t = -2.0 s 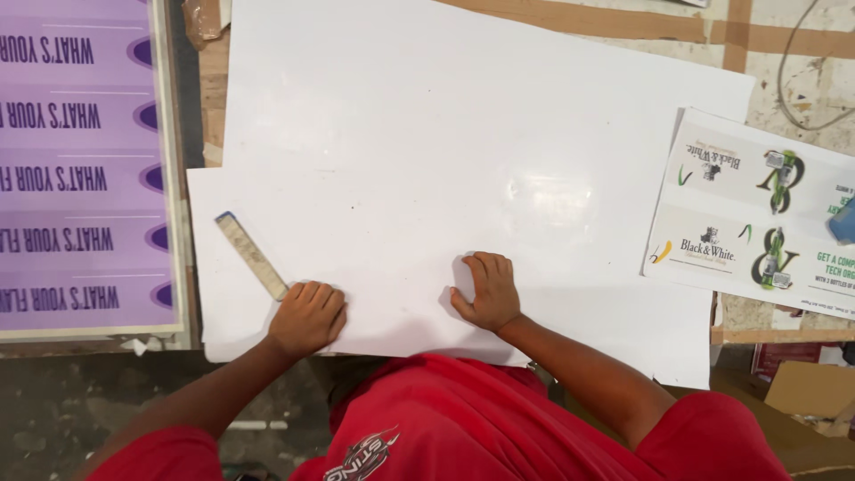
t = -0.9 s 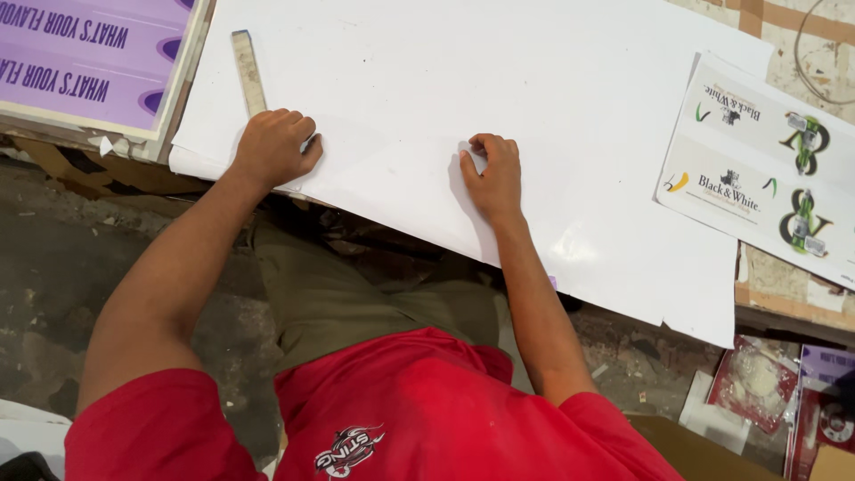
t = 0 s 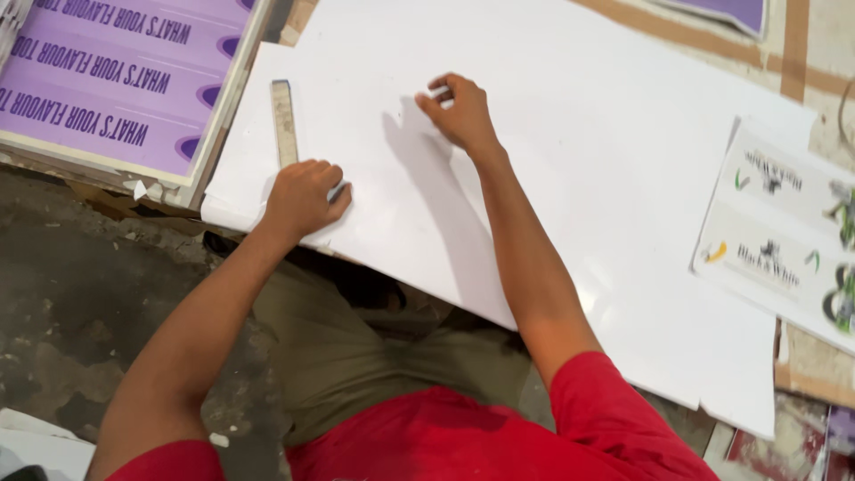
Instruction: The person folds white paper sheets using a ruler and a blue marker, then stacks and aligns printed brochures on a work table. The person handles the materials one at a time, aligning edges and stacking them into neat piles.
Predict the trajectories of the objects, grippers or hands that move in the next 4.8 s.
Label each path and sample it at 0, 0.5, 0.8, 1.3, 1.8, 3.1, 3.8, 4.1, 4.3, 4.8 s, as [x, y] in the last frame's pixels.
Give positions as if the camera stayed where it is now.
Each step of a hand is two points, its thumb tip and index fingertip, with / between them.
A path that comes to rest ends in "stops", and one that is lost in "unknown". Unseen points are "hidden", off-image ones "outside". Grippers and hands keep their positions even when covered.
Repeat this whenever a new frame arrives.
left hand: [346, 185]/[331, 190] [440, 34]/[428, 61] [446, 30]/[438, 54] [450, 40]/[441, 60] [454, 26]/[449, 48] [451, 33]/[445, 55] [449, 33]/[443, 55] stops
right hand: [414, 94]/[429, 86] [448, 58]/[445, 60] [455, 82]/[453, 85] [459, 93]/[455, 95] [467, 72]/[462, 76] [461, 76]/[455, 80] stops

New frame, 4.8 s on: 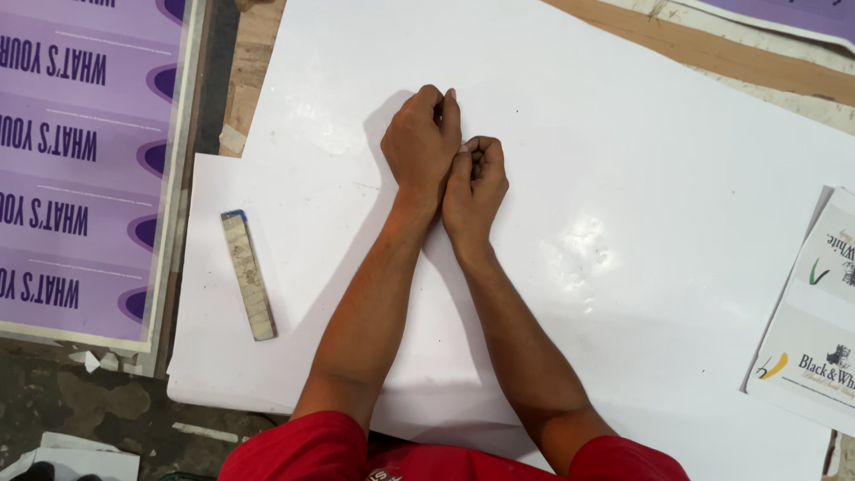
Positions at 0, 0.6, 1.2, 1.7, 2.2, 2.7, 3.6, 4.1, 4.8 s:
left hand: [450, 93]/[441, 125] [450, 94]/[443, 123] [446, 97]/[437, 129] [446, 97]/[437, 129] [447, 96]/[440, 128] [448, 95]/[438, 126] [458, 92]/[452, 107] [459, 89]/[454, 109] [464, 95]/[457, 113]
right hand: [467, 149]/[459, 153] [464, 154]/[457, 154] [462, 156]/[455, 158] [459, 156]/[453, 158] [463, 153]/[455, 157] [462, 150]/[458, 154] [475, 126]/[468, 125] [470, 126]/[462, 130] [488, 125]/[473, 128]

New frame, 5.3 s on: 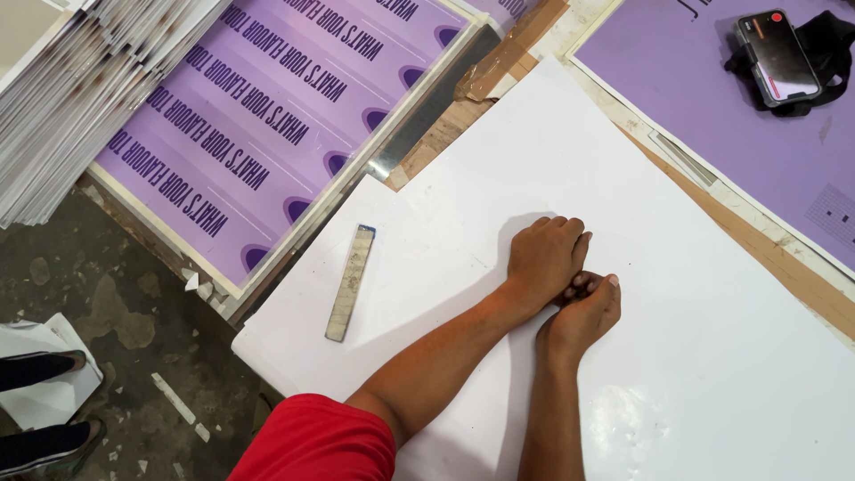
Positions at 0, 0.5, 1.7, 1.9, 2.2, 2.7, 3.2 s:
left hand: [586, 236]/[574, 244] [587, 239]/[573, 250] [588, 236]/[574, 246] [586, 236]/[571, 249] [585, 240]/[570, 253] [583, 243]/[568, 256] [583, 245]/[566, 259]
right hand: [614, 279]/[583, 291] [614, 282]/[582, 305] [608, 271]/[581, 275] [602, 273]/[586, 264] [598, 278]/[586, 264] [590, 281]/[578, 267] [589, 280]/[574, 268]

